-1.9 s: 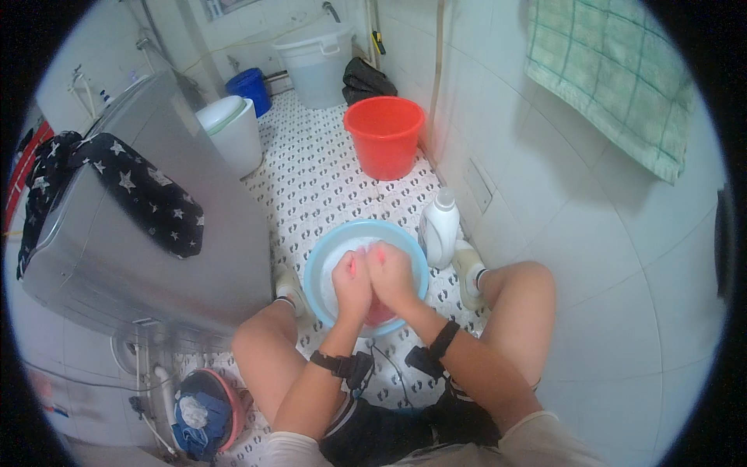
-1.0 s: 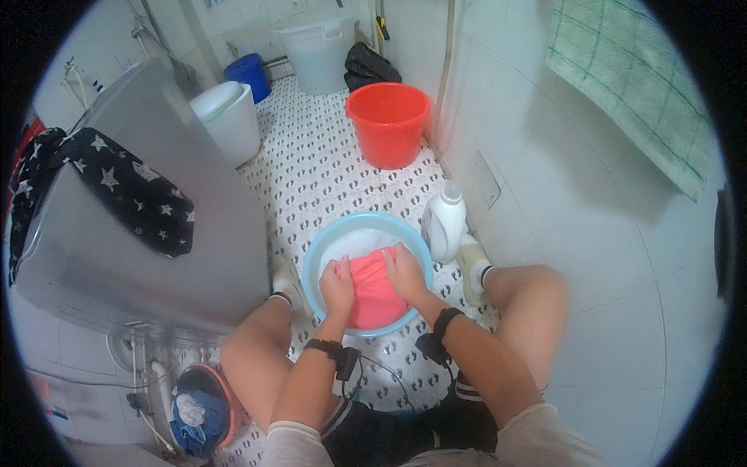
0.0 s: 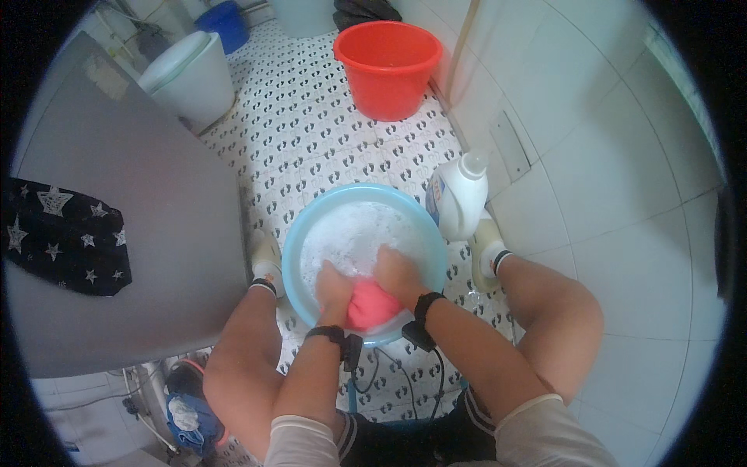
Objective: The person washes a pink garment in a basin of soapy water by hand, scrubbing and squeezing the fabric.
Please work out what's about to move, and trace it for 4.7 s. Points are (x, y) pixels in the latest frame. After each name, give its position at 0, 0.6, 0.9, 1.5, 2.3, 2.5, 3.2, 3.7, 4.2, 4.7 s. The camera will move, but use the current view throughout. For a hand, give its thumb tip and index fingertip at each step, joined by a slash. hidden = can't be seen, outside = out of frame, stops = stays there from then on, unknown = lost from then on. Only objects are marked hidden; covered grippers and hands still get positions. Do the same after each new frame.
pink garment: (370, 304) (368, 297) (368, 299) (364, 299) (366, 299) (371, 298) (360, 265) (366, 278) (364, 289) (380, 312)
left hand: (341, 273)/(330, 271) (331, 260)/(325, 268) (334, 262)/(327, 272) (339, 264)/(337, 268) (343, 265)/(341, 264) (348, 261)/(351, 261) (309, 209)/(315, 214) (320, 232)/(321, 238) (306, 227)/(328, 228) (334, 224)/(344, 246)
right hand: (378, 265)/(381, 259) (377, 262)/(379, 254) (378, 263)/(378, 252) (385, 253)/(387, 243) (368, 261)/(370, 254) (368, 260)/(371, 256) (369, 191)/(376, 199) (374, 253)/(383, 243) (355, 233)/(361, 234) (348, 219)/(361, 228)

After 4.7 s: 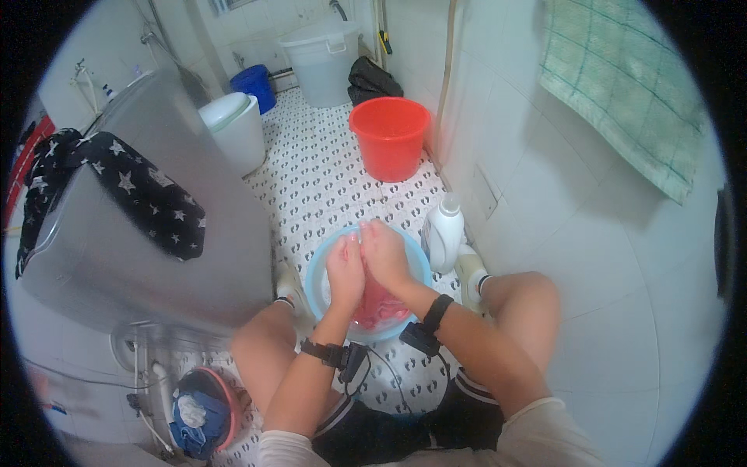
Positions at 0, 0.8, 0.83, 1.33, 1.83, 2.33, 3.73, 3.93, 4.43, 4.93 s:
left hand: (347, 235)/(353, 252) (356, 233)/(364, 256) (356, 233)/(364, 255) (355, 231)/(364, 252) (355, 230)/(361, 248) (357, 234)/(363, 252) (356, 233)/(366, 258) (359, 234)/(367, 259) (350, 230)/(359, 253) (350, 230)/(359, 256)
right hand: (356, 230)/(365, 239) (366, 231)/(373, 245) (366, 231)/(373, 244) (367, 226)/(375, 241) (363, 230)/(368, 244) (370, 228)/(375, 244) (367, 232)/(373, 250) (372, 224)/(380, 243) (364, 228)/(369, 244) (365, 233)/(370, 252)

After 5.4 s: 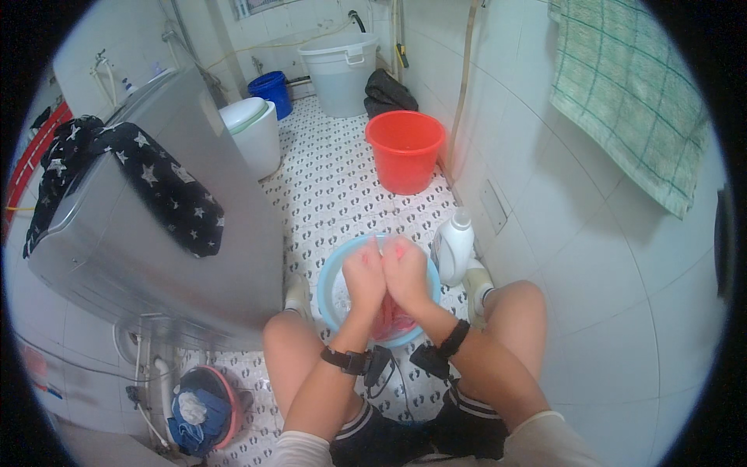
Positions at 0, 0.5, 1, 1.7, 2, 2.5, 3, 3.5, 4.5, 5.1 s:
pink garment: (392, 316) (395, 313) (392, 315) (390, 317) (393, 317) (392, 309) (376, 294) (396, 292) (391, 274) (396, 309)
left hand: (370, 237)/(374, 264) (373, 239)/(377, 264) (370, 239)/(379, 264) (370, 240)/(376, 265) (370, 239)/(377, 264) (370, 238)/(377, 266) (327, 225)/(328, 253) (395, 297)/(390, 267) (357, 236)/(369, 240) (369, 239)/(382, 254)
right hand: (386, 240)/(391, 259) (391, 233)/(394, 252) (387, 235)/(389, 255) (387, 239)/(386, 257) (387, 239)/(389, 258) (389, 233)/(393, 253) (389, 282)/(396, 274) (407, 260)/(398, 254) (415, 231)/(404, 224) (387, 241)/(391, 246)

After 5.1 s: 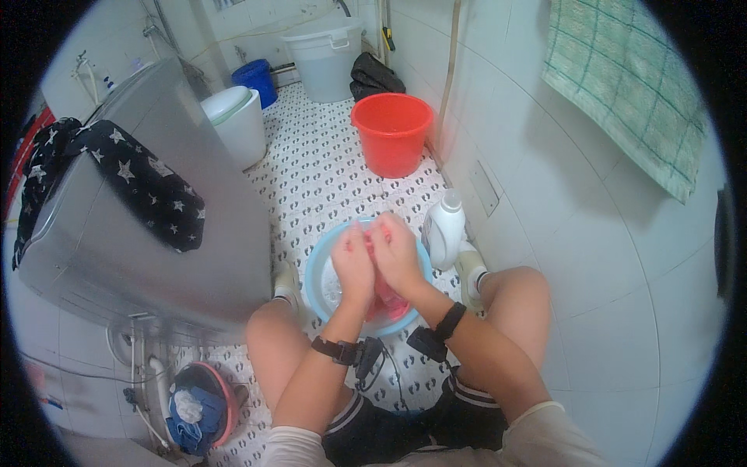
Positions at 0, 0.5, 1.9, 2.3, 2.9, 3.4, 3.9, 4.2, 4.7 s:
left hand: (354, 224)/(368, 239) (354, 227)/(366, 249) (349, 230)/(360, 256) (359, 234)/(367, 261) (359, 234)/(367, 257) (359, 232)/(369, 255) (352, 232)/(363, 256) stops
right hand: (373, 225)/(377, 231) (369, 227)/(373, 236) (365, 227)/(371, 243) (375, 222)/(378, 241) (375, 222)/(380, 242) (372, 224)/(376, 241) (361, 231)/(368, 250) stops

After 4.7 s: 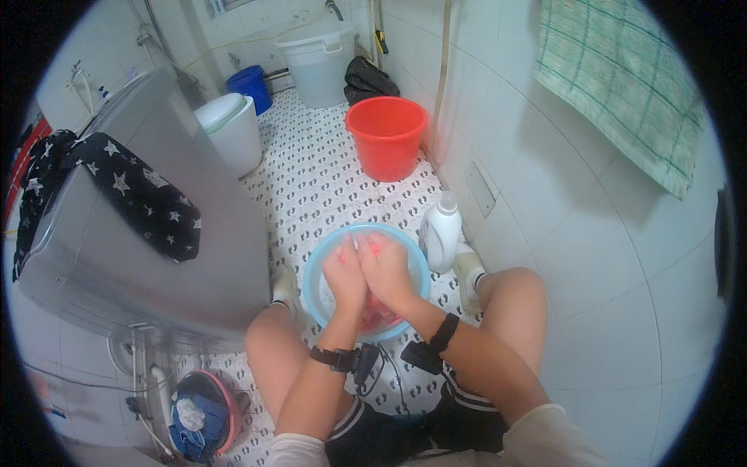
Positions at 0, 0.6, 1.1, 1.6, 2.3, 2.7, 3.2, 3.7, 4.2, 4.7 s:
left hand: (350, 235)/(360, 261) (350, 235)/(358, 263) (360, 238)/(369, 265) (367, 238)/(373, 266) (355, 237)/(363, 262) (355, 236)/(364, 261) (355, 234)/(360, 260) (364, 238)/(371, 261) (361, 239)/(368, 264) (354, 235)/(362, 261)

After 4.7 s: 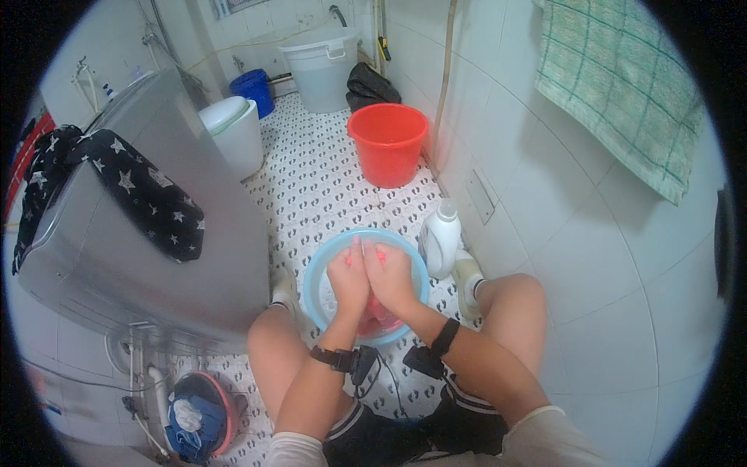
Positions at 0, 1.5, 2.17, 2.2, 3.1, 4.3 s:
left hand: (356, 240)/(362, 266) (356, 244)/(364, 268) (361, 245)/(367, 270) (364, 246)/(370, 272) (370, 245)/(376, 269) (362, 230)/(371, 256)
right hand: (368, 244)/(367, 258) (365, 242)/(366, 260) (376, 237)/(374, 255) (380, 235)/(377, 254) (380, 235)/(377, 251) (376, 220)/(374, 239)

